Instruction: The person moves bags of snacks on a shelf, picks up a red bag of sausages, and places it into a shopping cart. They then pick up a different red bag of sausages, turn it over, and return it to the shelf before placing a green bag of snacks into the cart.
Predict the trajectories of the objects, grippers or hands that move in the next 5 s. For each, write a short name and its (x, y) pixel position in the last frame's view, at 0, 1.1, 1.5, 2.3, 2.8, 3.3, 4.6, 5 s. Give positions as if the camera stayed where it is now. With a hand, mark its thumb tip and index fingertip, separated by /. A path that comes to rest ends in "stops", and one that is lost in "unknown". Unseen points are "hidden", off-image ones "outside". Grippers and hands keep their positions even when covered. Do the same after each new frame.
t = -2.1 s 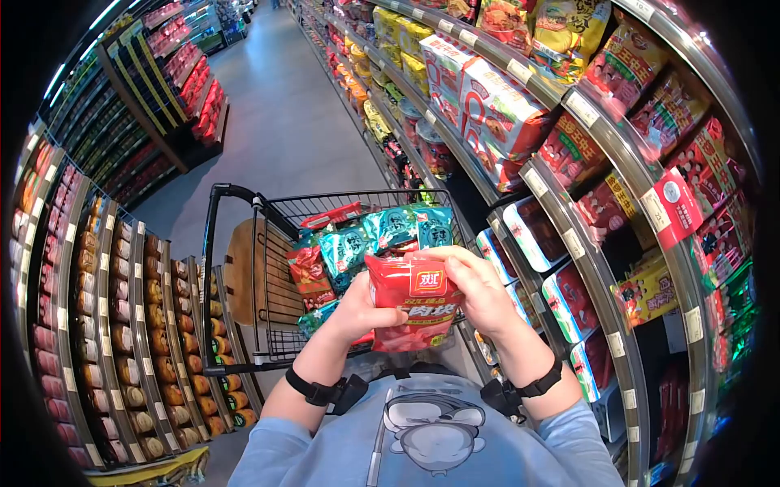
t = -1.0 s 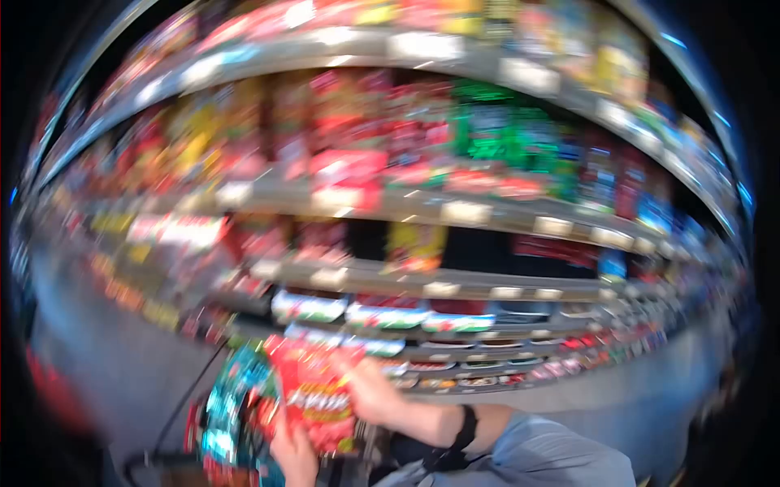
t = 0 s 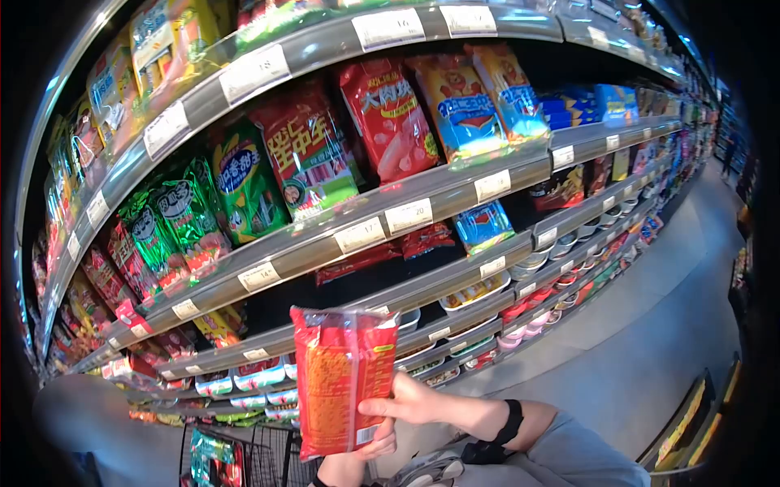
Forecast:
red Shuanghui sausage bag: (344, 380) (446, 276) (429, 238) (421, 245) (412, 246) stops
left hand: (348, 398)/(372, 440) (430, 296)/(425, 291) (414, 233)/(412, 234) (400, 243)/(399, 241) (337, 419)/(332, 412) outside outside outside
right hand: (361, 408)/(344, 386) (459, 298)/(469, 256) (435, 219)/(437, 203) (442, 228)/(437, 216) (392, 364)/(377, 367) (285, 480)/(279, 484) outside outside

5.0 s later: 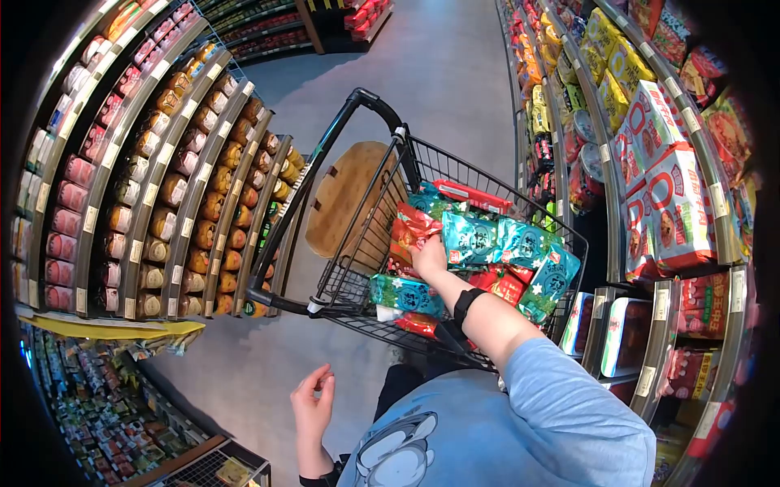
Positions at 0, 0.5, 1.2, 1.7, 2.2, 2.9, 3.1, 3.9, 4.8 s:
red and green Jinluo sausage bag: (412, 235) (405, 254) (439, 341) (459, 393) (461, 409) outside outside outside outside
left hand: (331, 379)/(326, 367) (331, 354)/(328, 341) (396, 408)/(406, 356) (396, 452)/(417, 394) (383, 435)/(371, 388) outside outside outside outside
right hand: (410, 249)/(432, 240) (421, 269)/(431, 257) (504, 332)/(488, 306) (504, 428)/(478, 379) (515, 433)/(503, 400) outside outside outside outside

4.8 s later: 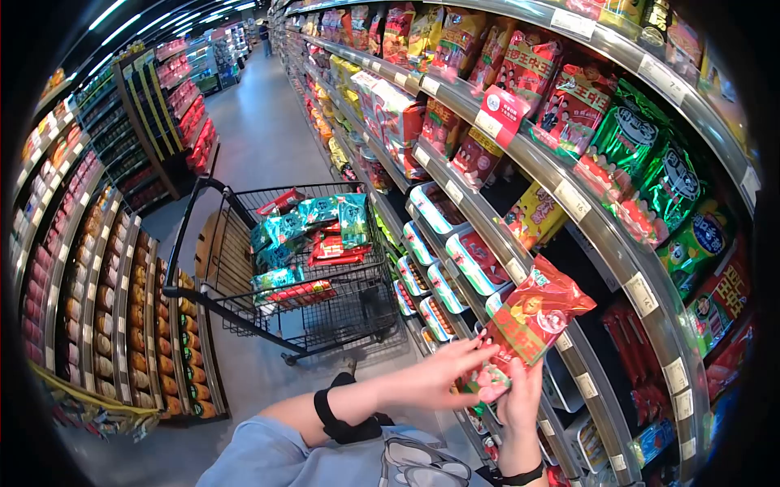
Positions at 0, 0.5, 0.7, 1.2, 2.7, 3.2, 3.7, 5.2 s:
red and green Jinluo sausage bag: (526, 326) (435, 241) (409, 212) (387, 212) (369, 221) (381, 234) (411, 262) (464, 334)
left hand: (474, 401)/(495, 342) (398, 252)/(422, 242) (371, 217)/(400, 213) (360, 208)/(380, 211) (348, 212)/(363, 224) (358, 226)/(370, 234) (391, 245)/(400, 259) (446, 324)/(447, 330)
right hand: (515, 359)/(525, 334) (455, 259)/(438, 249) (429, 231)/(417, 222) (398, 214)/(394, 227) (380, 221)/(375, 232) (391, 229)/(381, 234) (422, 258)/(414, 255) (478, 334)/(464, 331)

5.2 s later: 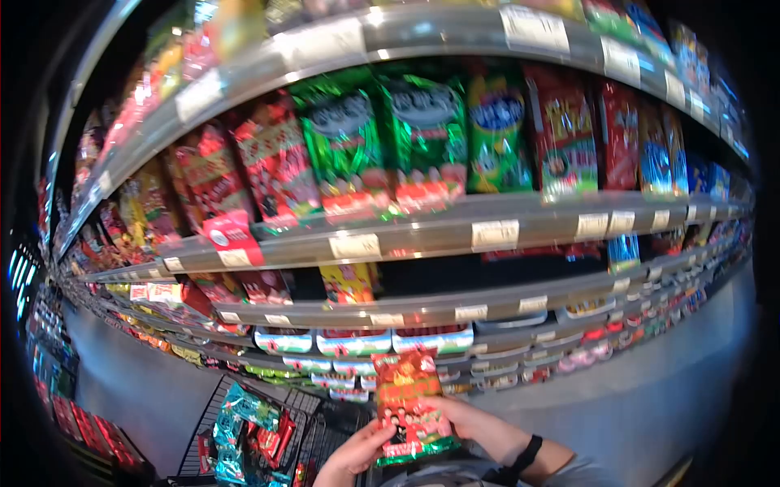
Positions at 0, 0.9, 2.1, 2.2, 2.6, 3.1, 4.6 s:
red and green Jinluo sausage bag: (412, 408) (364, 411) (267, 391) (271, 389) (301, 361) (365, 334) (422, 324)
left hand: (393, 425)/(400, 419) (346, 426)/(366, 419) (264, 426)/(264, 400) (270, 425)/(268, 402) (244, 388)/(238, 349) (227, 238)/(209, 201) (255, 160)/(234, 140)
right hand: (419, 398)/(409, 403) (381, 404)/(373, 407) (271, 415)/(274, 401) (268, 413)/(272, 396) (294, 390)/(302, 360) (350, 365)/(362, 327) (410, 360)/(442, 317)

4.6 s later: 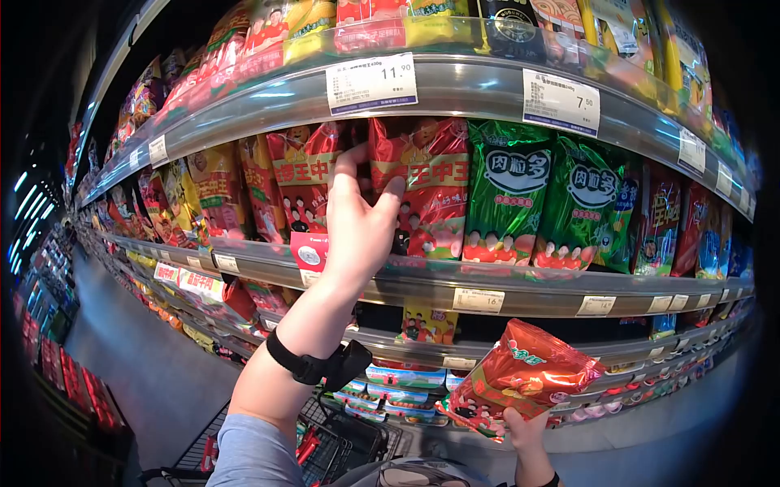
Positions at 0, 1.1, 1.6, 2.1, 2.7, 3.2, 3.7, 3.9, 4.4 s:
red and green Jinluo sausage bag: (518, 380) (504, 376) (506, 365) (530, 302) (421, 176) (422, 188) (408, 191) stops
left hand: (397, 182)/(367, 147) (431, 249)/(407, 234) (442, 226)/(418, 220) (390, 233)/(405, 235) (384, 231)/(354, 183) (392, 226)/(395, 173) (382, 245)/(381, 190) (370, 267)/(366, 215) (274, 435)/(266, 419)
right hand: (504, 413)/(532, 374) (493, 406)/(514, 370) (492, 400)/(504, 365) (521, 319)/(485, 296) (428, 224)/(475, 183) (426, 207)/(460, 181) (423, 210)/(447, 176) (427, 226)/(464, 181) (345, 391)/(333, 386)

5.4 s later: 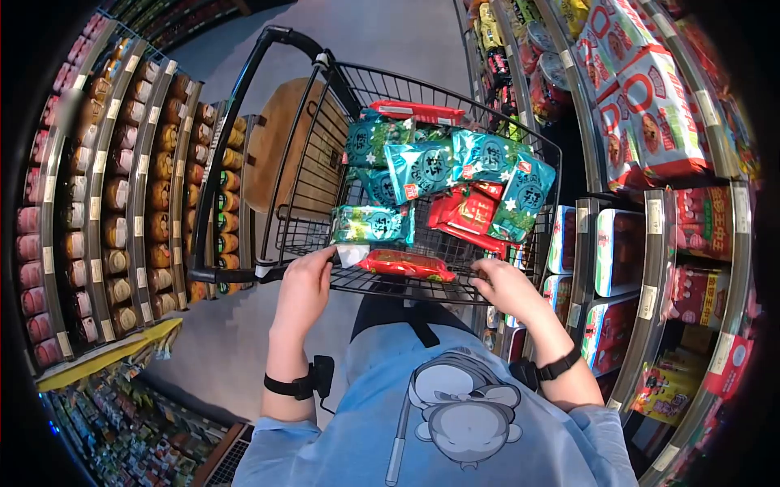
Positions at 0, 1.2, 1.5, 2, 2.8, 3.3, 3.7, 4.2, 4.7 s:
red Shuanghui sausage bag: (405, 264) (473, 204) (495, 222) (514, 245) (577, 417) (550, 473) outside (568, 482) (566, 482)
left hand: (328, 266)/(332, 251) (481, 187)/(494, 170) (531, 219)/(536, 202) (582, 308)/(593, 267) outside/(604, 484) outside outside outside outside
right hand: (477, 279)/(478, 267) (526, 255)/(488, 234) (527, 285)/(526, 237) (547, 336)/(561, 312) outside/(580, 484) outside outside outside outside

